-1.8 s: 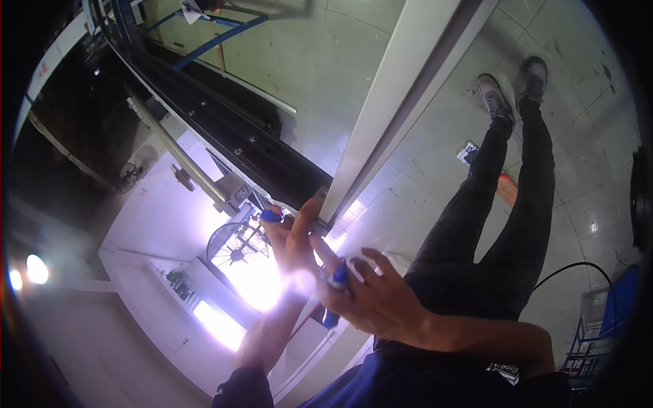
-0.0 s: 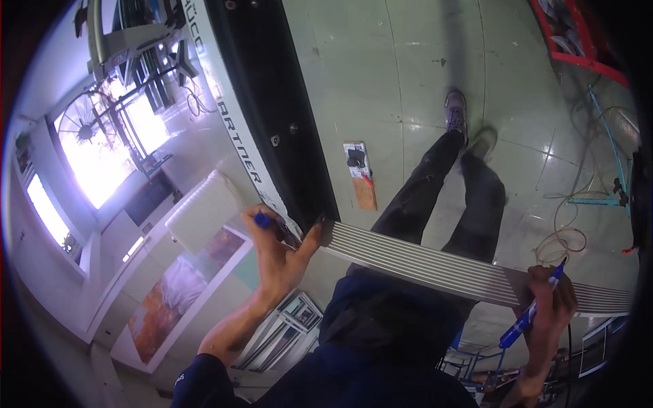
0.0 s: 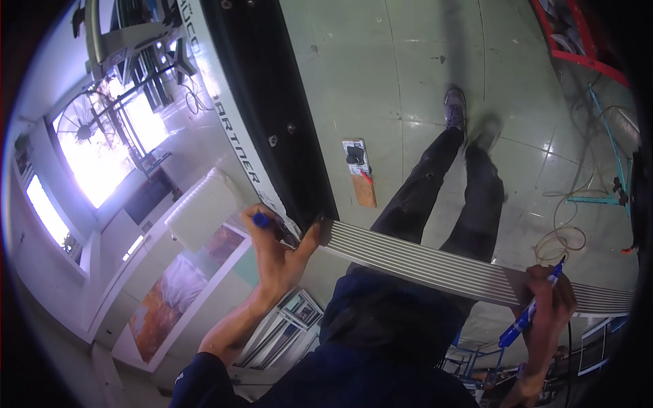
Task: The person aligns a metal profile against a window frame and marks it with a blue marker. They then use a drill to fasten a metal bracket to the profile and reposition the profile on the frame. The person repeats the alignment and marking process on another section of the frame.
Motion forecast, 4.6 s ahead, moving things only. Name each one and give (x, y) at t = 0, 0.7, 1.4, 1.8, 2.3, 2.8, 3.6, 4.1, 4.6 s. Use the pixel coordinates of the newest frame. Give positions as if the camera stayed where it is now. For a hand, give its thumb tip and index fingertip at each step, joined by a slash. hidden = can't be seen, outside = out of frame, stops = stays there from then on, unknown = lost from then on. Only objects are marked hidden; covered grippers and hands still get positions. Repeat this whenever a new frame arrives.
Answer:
ribbed silver aluminium profile with end bracket: (490, 284) (515, 280) (510, 282) (495, 285) (488, 285) (479, 281) (475, 281) stops
left hand: (313, 227)/(274, 215) (314, 230)/(271, 219) (308, 226)/(269, 211) (305, 226)/(271, 210) (309, 226)/(271, 204) (260, 226)/(262, 211) (302, 242)/(270, 211) (301, 241)/(268, 211) (300, 248)/(266, 212)
right hand: (525, 295)/(537, 286) (493, 319)/(529, 270) (529, 292)/(527, 280) (509, 305)/(528, 279) (518, 282)/(525, 273) (521, 275)/(524, 275) (523, 269)/(525, 269) (522, 262)/(520, 268) (509, 294)/(525, 277)

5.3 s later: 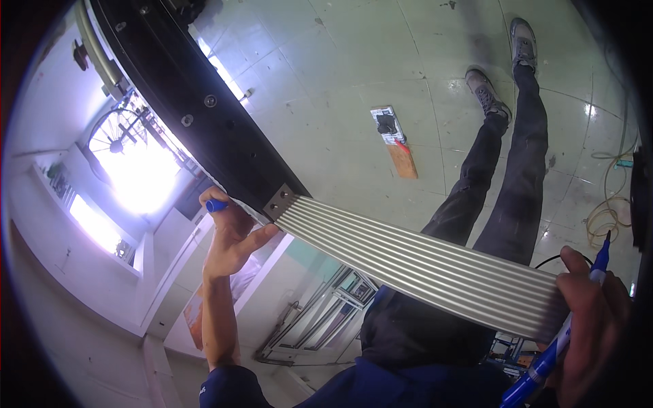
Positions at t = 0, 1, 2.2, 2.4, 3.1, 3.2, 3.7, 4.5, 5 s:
ribbed silver aluminium profile with end bracket: (480, 288) (482, 286) (480, 287) (482, 286) (484, 290) (493, 294) hidden (439, 320) (439, 298)
blue marker: (563, 335) (564, 333) (565, 333) (567, 331) (572, 334) (565, 339) (532, 310) (524, 354) (557, 367)
blue marker cap: (215, 205) (215, 206) (215, 206) (215, 206) (217, 208) (222, 205) (248, 182) (317, 253) (340, 261)
left hand: (276, 229)/(230, 191) (275, 231)/(228, 191) (279, 231)/(232, 190) (281, 230)/(230, 189) (276, 232)/(232, 194) (281, 227)/(237, 192) (294, 208)/(271, 160) (326, 257)/(334, 232) (327, 289)/(338, 264)
right hand: (543, 331)/(574, 290) (544, 326)/(570, 290) (574, 257)/(568, 268) (573, 260)/(566, 268) (555, 330)/(580, 288) (565, 321)/(579, 288) (542, 323)/(562, 297) (514, 339)/(523, 318) (543, 349)/(562, 320)

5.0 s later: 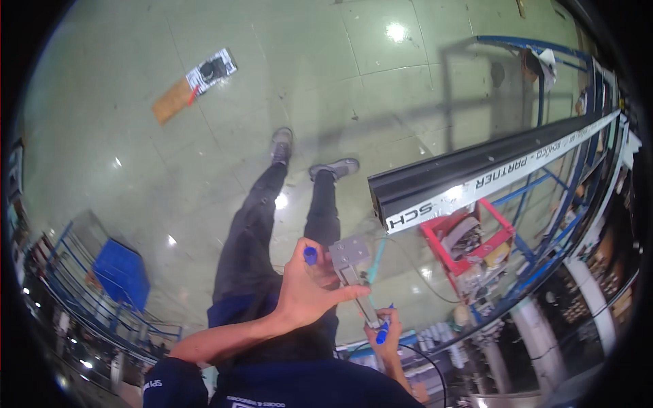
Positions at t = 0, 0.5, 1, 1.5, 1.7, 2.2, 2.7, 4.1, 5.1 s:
ribbed silver aluminium profile with end bracket: (362, 296) (398, 307) (430, 326) (442, 336) (448, 342) (475, 386) (468, 389) (388, 315) (373, 307)
blue marker: (385, 328) (392, 347) (403, 362) (408, 369) (406, 371) hidden hidden (395, 340) (397, 335)
blue marker cap: (310, 255) (327, 278) (339, 282) (342, 287) (343, 287) (345, 301) (346, 299) (296, 275) (314, 257)
left hand: (362, 288)/(324, 261) (375, 316)/(336, 278) (370, 327)/(344, 291) (363, 320)/(343, 300) (363, 319)/(345, 302) (364, 329)/(347, 302) (367, 332)/(347, 305) (359, 298)/(316, 277) (367, 280)/(329, 262)
right hand: (364, 327)/(379, 312) (371, 336)/(386, 325) (380, 346)/(400, 326) (381, 356)/(395, 343) (382, 356)/(396, 343) (386, 359)/(401, 346) (382, 360)/(397, 348) (376, 333)/(387, 324) (378, 325)/(391, 316)

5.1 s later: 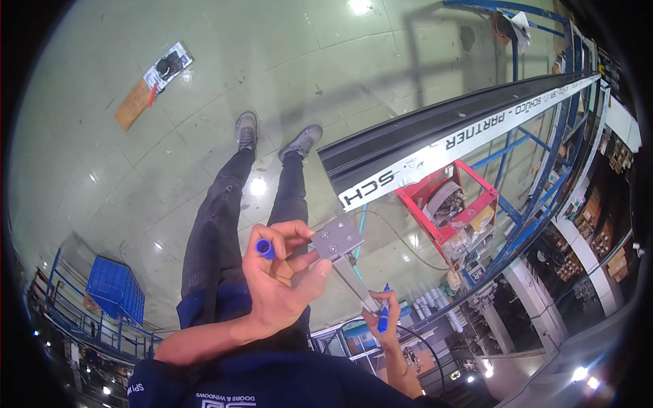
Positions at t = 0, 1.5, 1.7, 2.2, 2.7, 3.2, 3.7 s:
ribbed silver aluminium profile with end bracket: (357, 286) (374, 261) (376, 260) (389, 255) (358, 263) stops
blue marker: (384, 314) (377, 297) (378, 297) (389, 295) (392, 303) (427, 341) (443, 327)
blue marker cap: (265, 249) (266, 213) (268, 211) (294, 207) (295, 232) (398, 301) (450, 322)
left hand: (329, 268)/(283, 252) (310, 229)/(278, 223) (311, 226)/(279, 222) (339, 215)/(305, 214) (282, 225)/(307, 233) (403, 311)/(397, 292) (437, 320)/(441, 310)
right hand: (362, 306)/(374, 295) (357, 289)/(371, 281) (358, 288)/(373, 281) (369, 283)/(385, 278) (385, 297)/(400, 276) (424, 341)/(434, 321) (463, 334)/(448, 317)

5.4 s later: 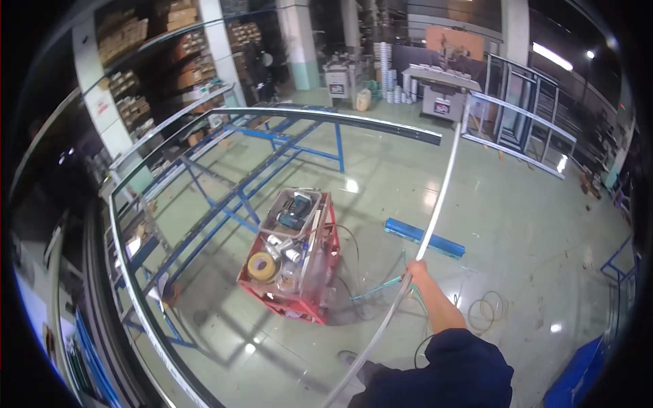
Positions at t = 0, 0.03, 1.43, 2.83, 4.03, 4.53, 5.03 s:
ribbed silver aluminium profile with end bracket: (421, 250) (417, 251) (218, 285) (195, 277) (201, 285) (196, 279) (196, 275)
grey pneumatic drill: (292, 255) (292, 255) (292, 255) (273, 239) (280, 346) (262, 343) (260, 342)
left hand: outside outside (303, 380)/(302, 389) (218, 307)/(235, 300) (234, 321)/(240, 305) (237, 316)/(238, 305) (230, 316)/(237, 307)
right hand: (404, 262)/(405, 264) (407, 260)/(407, 261) (213, 290)/(224, 295) (285, 252)/(276, 243) (267, 348)/(266, 340) (255, 341)/(255, 332) (254, 338)/(255, 329)

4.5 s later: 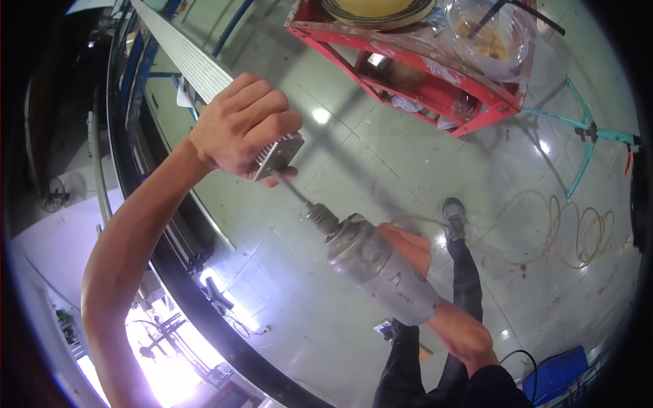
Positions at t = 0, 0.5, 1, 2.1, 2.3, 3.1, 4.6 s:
ribbed silver aluminium profile with end bracket: (194, 63) (200, 54) (204, 54) (208, 49) (210, 49) (209, 50) (206, 62)
grey pneumatic drill: (377, 267) (374, 270) (365, 264) (361, 273) (362, 273) (355, 279) (336, 284)
left hand: (294, 165)/(297, 122) (262, 174)/(289, 141) (264, 169)/(298, 135) (250, 173)/(289, 140) (245, 173)/(288, 136) (245, 172)/(287, 135) (251, 172)/(286, 136)
right hand: (356, 265)/(359, 232) (354, 264)/(361, 228) (353, 257)/(360, 222) (364, 275)/(369, 231) (369, 271)/(371, 230) (366, 271)/(370, 232) (346, 268)/(350, 239)

